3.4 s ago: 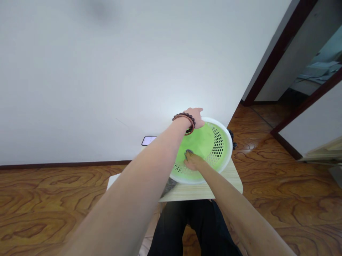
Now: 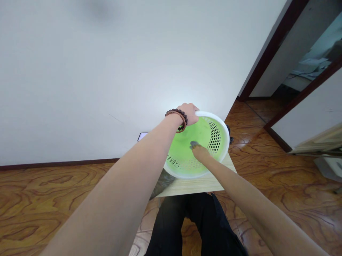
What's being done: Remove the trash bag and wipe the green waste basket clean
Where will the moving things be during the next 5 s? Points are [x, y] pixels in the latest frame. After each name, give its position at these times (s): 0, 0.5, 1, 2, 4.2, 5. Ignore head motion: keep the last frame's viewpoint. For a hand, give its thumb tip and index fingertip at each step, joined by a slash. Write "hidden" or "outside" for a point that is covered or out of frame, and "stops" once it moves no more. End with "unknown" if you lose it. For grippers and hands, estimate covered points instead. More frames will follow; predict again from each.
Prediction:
small gray cloth: [194, 145] [191, 146] [180, 150] [174, 148] [177, 151] [177, 147]
right hand: [193, 151]/[190, 150] [191, 152]/[188, 152] [184, 156]/[177, 152] [175, 151]/[171, 151] [182, 157]/[176, 154] [178, 151]/[175, 149]

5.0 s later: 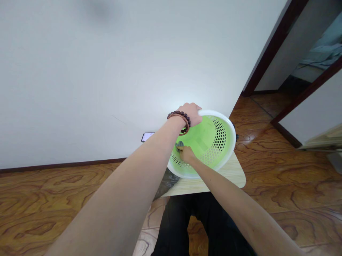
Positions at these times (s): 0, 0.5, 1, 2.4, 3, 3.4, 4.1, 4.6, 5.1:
small gray cloth: [180, 146] [180, 145] [179, 147] [195, 149] [198, 146] [194, 147] [191, 148] [205, 140] [188, 148]
left hand: [197, 119]/[200, 117] [199, 119]/[202, 116] [200, 118]/[202, 116] [189, 121]/[190, 112] [199, 113]/[191, 106] [195, 117]/[200, 107] [200, 121]/[203, 116] stops
right hand: [182, 151]/[178, 148] [181, 151]/[177, 148] [180, 151]/[175, 150] [195, 159]/[192, 155] [200, 156]/[195, 149] [196, 157]/[191, 150] [192, 152]/[191, 153] [203, 149]/[201, 150] [192, 151]/[191, 153]

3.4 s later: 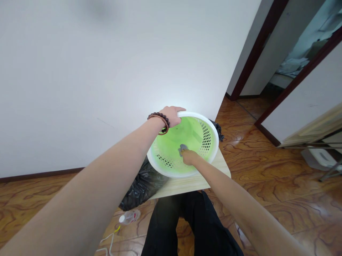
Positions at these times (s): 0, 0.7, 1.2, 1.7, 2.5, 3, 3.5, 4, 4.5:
small gray cloth: [183, 149] [180, 150] [192, 142] [177, 150] [188, 143] [180, 147] [173, 148] [175, 150] [177, 150]
left hand: [181, 120]/[186, 111] [185, 124]/[188, 119] [186, 123]/[189, 119] [185, 124]/[189, 120] [186, 124]/[189, 120] [185, 124]/[188, 120] [185, 123]/[189, 119] [186, 123]/[189, 120] [188, 123]/[189, 120]
right hand: [185, 159]/[180, 152] [181, 154]/[180, 155] [191, 150]/[190, 151] [180, 153]/[180, 155] [187, 148]/[186, 149] [181, 149]/[181, 151] [174, 154]/[174, 153] [181, 153]/[178, 153] [179, 152]/[178, 153]

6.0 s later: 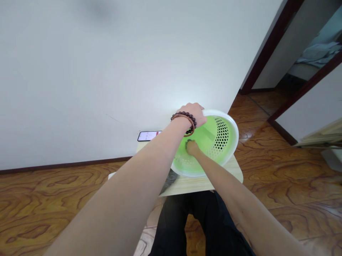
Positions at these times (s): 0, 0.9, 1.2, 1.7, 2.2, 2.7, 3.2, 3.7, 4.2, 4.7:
small gray cloth: [198, 138] [197, 144] [180, 148] [184, 148] [187, 149] [189, 148] [193, 141] [194, 141] [196, 145] [204, 137]

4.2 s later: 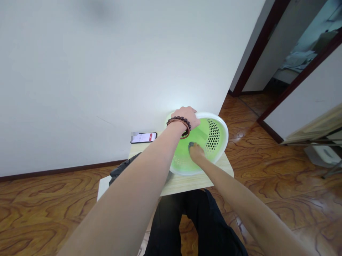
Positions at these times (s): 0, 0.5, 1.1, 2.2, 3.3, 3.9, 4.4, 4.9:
small gray cloth: [191, 146] [199, 138] [190, 150] [192, 145] [183, 150] [192, 148] [182, 151] [181, 152]
left hand: [196, 122]/[197, 116] [195, 122]/[196, 119] [193, 122]/[184, 116] [192, 118]/[190, 117] [192, 121]/[193, 117] [193, 121]/[194, 116] [193, 121]/[191, 116] unknown
right hand: [191, 150]/[190, 150] [200, 146]/[198, 147] [191, 155]/[189, 155] [194, 150]/[193, 151] [184, 152]/[184, 152] [195, 150]/[192, 150] [181, 155]/[180, 157] [179, 156]/[179, 158]

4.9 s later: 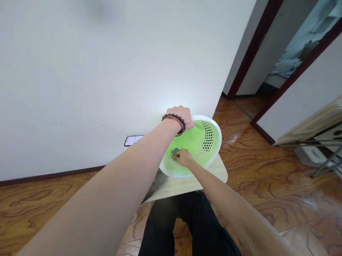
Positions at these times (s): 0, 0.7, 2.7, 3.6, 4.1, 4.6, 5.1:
small gray cloth: [175, 153] [178, 151] [189, 143] [173, 150] [175, 152] stops
right hand: [173, 157]/[174, 159] [181, 156]/[178, 156] [189, 147]/[188, 148] [175, 153]/[173, 155] [177, 155]/[176, 157] unknown

